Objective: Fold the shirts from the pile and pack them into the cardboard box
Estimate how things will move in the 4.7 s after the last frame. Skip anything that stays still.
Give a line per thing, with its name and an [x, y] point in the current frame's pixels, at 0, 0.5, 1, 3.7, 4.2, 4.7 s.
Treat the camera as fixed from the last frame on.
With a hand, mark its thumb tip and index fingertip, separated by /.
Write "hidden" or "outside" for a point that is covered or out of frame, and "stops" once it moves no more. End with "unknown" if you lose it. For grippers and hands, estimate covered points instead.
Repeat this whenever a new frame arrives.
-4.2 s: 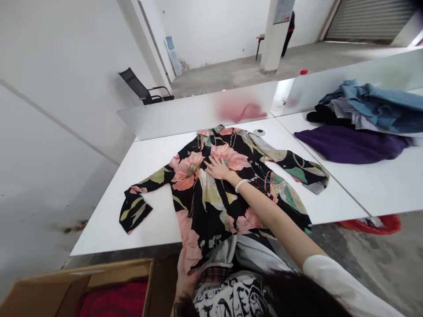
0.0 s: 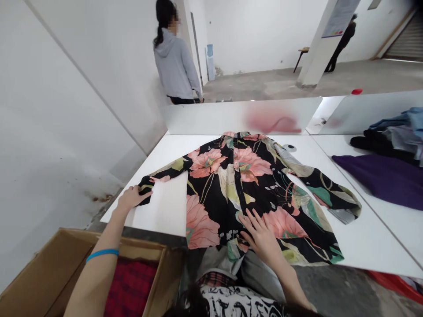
right hand: [243, 232]/[238, 217] [244, 231]/[238, 216] [246, 231]/[238, 219] [382, 131]/[372, 128] [314, 219]/[305, 215] [336, 256]/[338, 253]

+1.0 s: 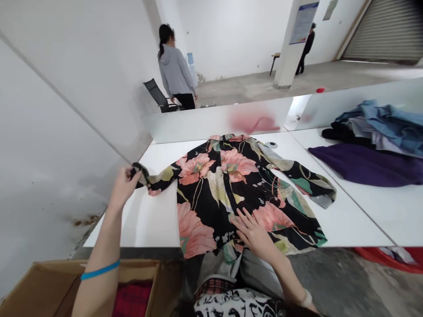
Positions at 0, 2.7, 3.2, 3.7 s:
black floral shirt: [226, 187] [230, 194] stops
left hand: [141, 172]/[137, 170] [256, 253]/[259, 250] [214, 262]/[222, 260] unknown
right hand: [240, 231]/[231, 220] [340, 123]/[332, 122] [297, 208]/[290, 206] [321, 240]/[323, 237]

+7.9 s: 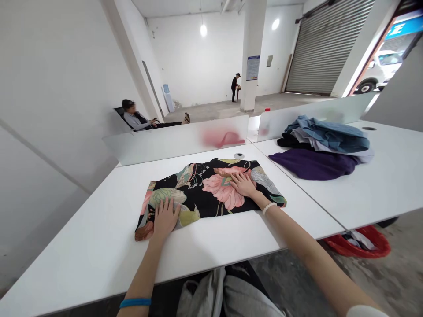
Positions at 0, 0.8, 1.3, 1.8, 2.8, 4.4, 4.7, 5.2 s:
black floral shirt: [205, 191] [210, 213] [208, 214] [208, 214] [217, 227] [175, 245] [178, 244] [183, 243]
left hand: [178, 208]/[172, 199] [211, 229]/[208, 214] [171, 235]/[167, 222] [171, 236]/[167, 227] [261, 263]/[267, 256] [136, 291]/[117, 286] [132, 285]/[119, 278] [148, 290]/[126, 283]
right hand: [231, 183]/[231, 175] [235, 213]/[225, 198] [265, 220]/[257, 209] [285, 212]/[285, 201] unknown

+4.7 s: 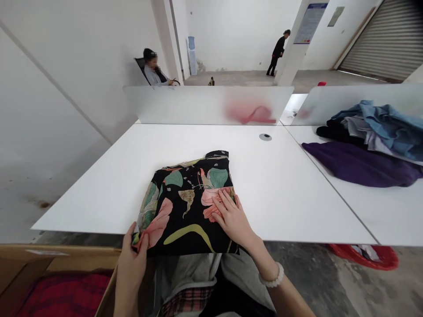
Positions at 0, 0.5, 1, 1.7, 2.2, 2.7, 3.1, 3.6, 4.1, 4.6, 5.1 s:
black floral shirt: [188, 208] [193, 208] [210, 209] [209, 210] [211, 210] [209, 210] [204, 213] [205, 221] hidden hidden outside
left hand: [146, 232]/[134, 223] [159, 239]/[139, 228] [166, 207]/[165, 203] [191, 285]/[187, 270] [215, 271]/[211, 265] [144, 268]/[163, 264] [192, 181]/[181, 166] [197, 199]/[192, 186] outside unknown
right hand: [214, 213]/[212, 198] [219, 214]/[217, 198] [244, 178]/[240, 172] [242, 177]/[239, 173] [244, 177]/[240, 176] [234, 169]/[239, 164] [229, 168]/[236, 158] [226, 169]/[229, 167] [71, 165]/[79, 150] outside outside

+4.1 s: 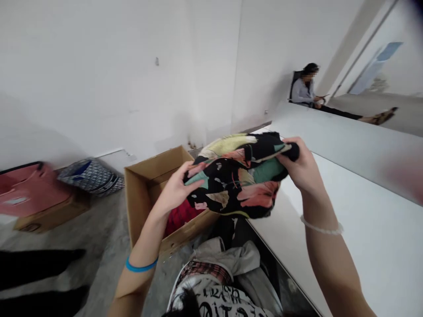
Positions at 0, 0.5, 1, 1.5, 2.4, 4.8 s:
black floral shirt: [237, 174] [151, 195] [162, 199] [173, 207] [215, 194] [215, 194]
left hand: [206, 182]/[202, 168] [138, 201]/[135, 192] [144, 203]/[144, 196] [142, 225]/[144, 217] [284, 227]/[294, 233] [308, 199]/[301, 199]
right hand: [274, 154]/[277, 147] [177, 164]/[179, 158] [178, 169]/[178, 165] [184, 189]/[185, 188] [342, 240]/[332, 237] [420, 297]/[390, 299]

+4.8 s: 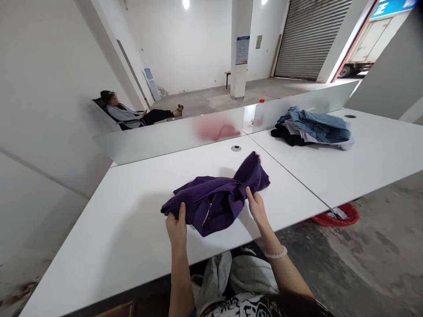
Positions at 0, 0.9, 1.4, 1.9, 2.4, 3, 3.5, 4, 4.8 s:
purple shirt: [215, 199] [229, 209] [224, 236] [224, 233] [220, 209] [224, 204] [221, 214] [227, 212] [226, 221]
right hand: [244, 189]/[245, 199] [225, 212]/[224, 219] [287, 184]/[286, 180] [239, 217]/[230, 205] [229, 177]/[224, 172] [208, 213]/[203, 202] [214, 191]/[211, 186] [214, 217]/[210, 216] [196, 255]/[190, 241]

